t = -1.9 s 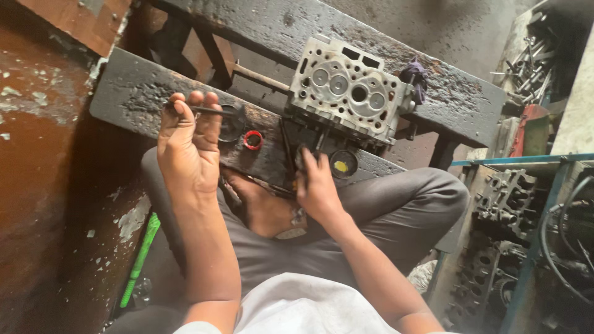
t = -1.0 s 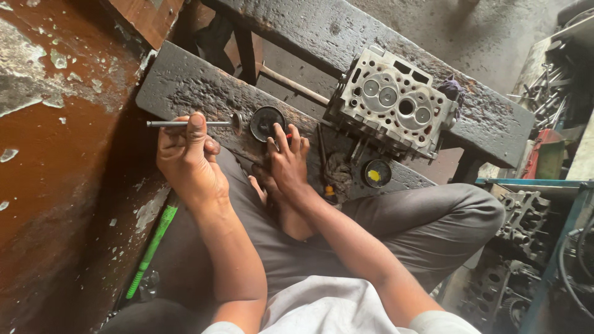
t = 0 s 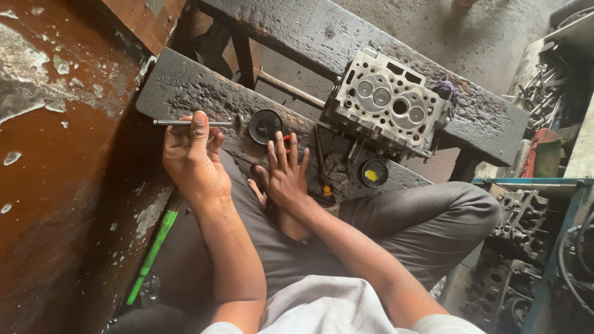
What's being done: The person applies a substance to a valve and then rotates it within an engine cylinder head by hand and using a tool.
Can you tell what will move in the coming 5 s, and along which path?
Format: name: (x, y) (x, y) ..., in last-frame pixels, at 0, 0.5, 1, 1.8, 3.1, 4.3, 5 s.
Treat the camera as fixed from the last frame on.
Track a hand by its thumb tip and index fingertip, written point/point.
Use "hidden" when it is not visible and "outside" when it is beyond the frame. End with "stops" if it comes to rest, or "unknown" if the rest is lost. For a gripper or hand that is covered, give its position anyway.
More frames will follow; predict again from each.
metal engine valve: (200, 123) (242, 127) (340, 174) (354, 178) (351, 176) (344, 168) (298, 145)
left hand: (198, 117)/(192, 121) (247, 128)/(237, 113) (356, 181)/(341, 174) (360, 183)/(358, 171) (361, 179)/(351, 170) (345, 172)/(354, 166) (305, 146)/(299, 132)
right hand: (258, 168)/(271, 143) (342, 163)/(320, 149) (363, 203)/(373, 179) (369, 209)/(368, 187) (370, 204)/(371, 185) (362, 187)/(370, 155) (327, 180)/(327, 173)

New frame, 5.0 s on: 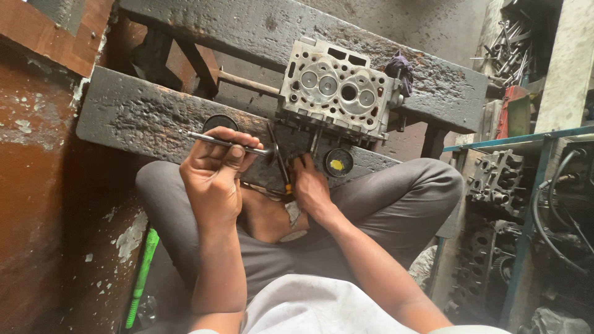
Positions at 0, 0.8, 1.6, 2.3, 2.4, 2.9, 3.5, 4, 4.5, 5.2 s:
metal engine valve: (234, 146) (269, 170) (289, 177) (292, 176) (293, 176) (329, 180) (380, 81) (374, 75) (366, 73) (356, 81)
left hand: (242, 146)/(232, 132) (281, 168)/(269, 163) (299, 179)/(287, 168) (292, 178)/(296, 172) (304, 180)/(295, 170) (326, 190)/(334, 181) (306, 194)/(307, 167) (306, 182)/(302, 158) stops
right hand: (296, 173)/(296, 165) (303, 185)/(297, 169) (321, 192)/(318, 176) (322, 190)/(321, 171) (322, 185)/(323, 170) (343, 171)/(372, 122) (381, 86)/(412, 65) (369, 85)/(386, 65) (359, 85)/(394, 55) (348, 94)/(375, 56)

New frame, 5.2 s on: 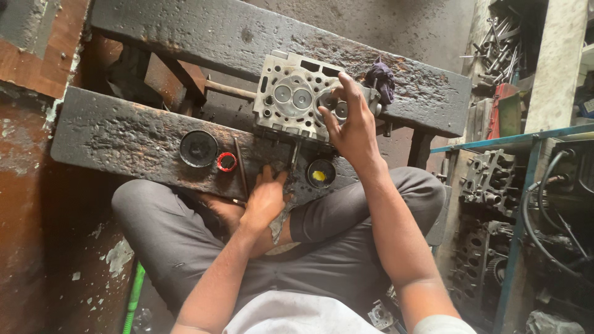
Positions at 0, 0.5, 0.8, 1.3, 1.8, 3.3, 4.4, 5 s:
lapping stick with orange suction cup: (241, 172) (241, 172) (241, 172) (241, 172) (241, 172) (305, 160) (341, 99) (340, 94)
dirty grey rag: (278, 171) (283, 182) (283, 188) (281, 190) (252, 190) (251, 167) (274, 170) (271, 167)
left hand: (288, 197)/(285, 172) (281, 196)/(280, 175) (283, 195)/(278, 170) (275, 192)/(280, 175) (222, 161)/(238, 174) (235, 170)/(234, 155) (277, 174)/(268, 163) (275, 182)/(274, 170)
right hand: (322, 110)/(344, 74) (325, 119)/(346, 79) (346, 135)/(348, 84) (338, 132)/(334, 85) (258, 220)/(255, 207) (278, 162)/(277, 152) (329, 111)/(327, 103) (323, 102)/(328, 93)

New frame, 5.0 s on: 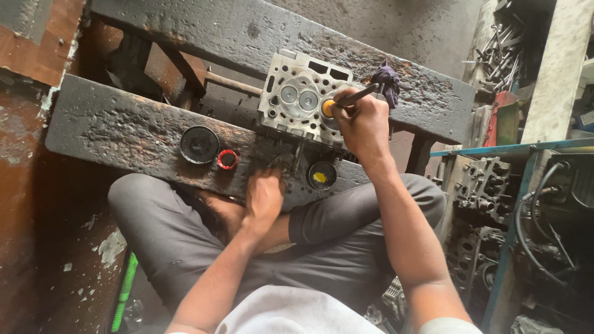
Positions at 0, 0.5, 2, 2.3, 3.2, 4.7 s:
metal engine valve: (327, 109) (327, 109) hidden hidden (265, 166) (32, 159)
lapping stick with orange suction cup: (351, 99) (352, 105) (348, 106) (342, 97) (342, 160) (282, 178)
left hand: (279, 182)/(277, 169) (309, 157)/(293, 137) (348, 133)/(344, 95) (291, 181)/(284, 173) (235, 186)/(244, 173) outside/(3, 158)
right hand: (333, 106)/(338, 97) (400, 73)/(366, 32) (422, 38)/(417, 19) (338, 105)/(351, 85) (310, 170)/(303, 161) (268, 244)/(278, 234)

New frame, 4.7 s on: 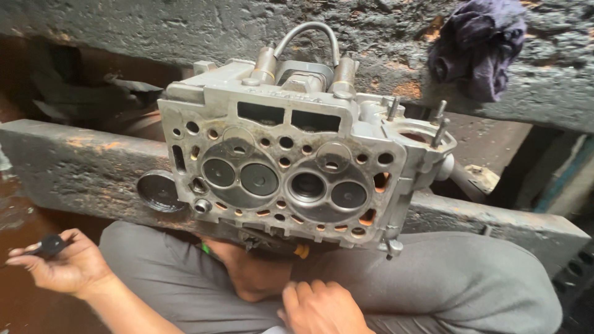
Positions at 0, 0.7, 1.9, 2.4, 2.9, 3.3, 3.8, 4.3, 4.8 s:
metal engine valve: (45, 248) (43, 246) hidden hidden (124, 233) (78, 278) (103, 266) (117, 266) (120, 267)
right hand: (291, 316)/(302, 298) (298, 333)/(305, 327) outside outside (326, 333)/(345, 327) outside/(296, 317) (210, 281)/(197, 258) (198, 268)/(191, 240) (202, 257)/(196, 235)

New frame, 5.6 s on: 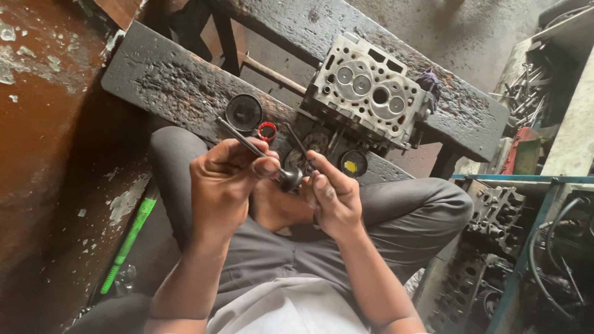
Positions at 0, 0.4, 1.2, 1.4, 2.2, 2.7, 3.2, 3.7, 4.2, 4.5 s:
metal engine valve: (262, 155) (283, 172) (285, 176) (289, 175) (293, 179) (249, 155) (233, 146) (250, 153) (301, 167) (316, 170)
left hand: (270, 159)/(264, 144) (298, 179)/(289, 171) (301, 182)/(292, 170) (303, 182)/(296, 174) (307, 183)/(299, 175) (263, 161)/(260, 149) (244, 151)/(238, 138) (261, 154)/(257, 143) (311, 171)/(306, 164) (317, 175)/(325, 163)
right hand: (319, 181)/(309, 153) (311, 200)/(314, 179) (313, 201)/(318, 180) (319, 201)/(320, 179) (320, 200)/(320, 183) (305, 182)/(310, 159) (298, 165)/(298, 152) (299, 167)/(306, 149) (319, 191)/(316, 174) (325, 192)/(319, 174)

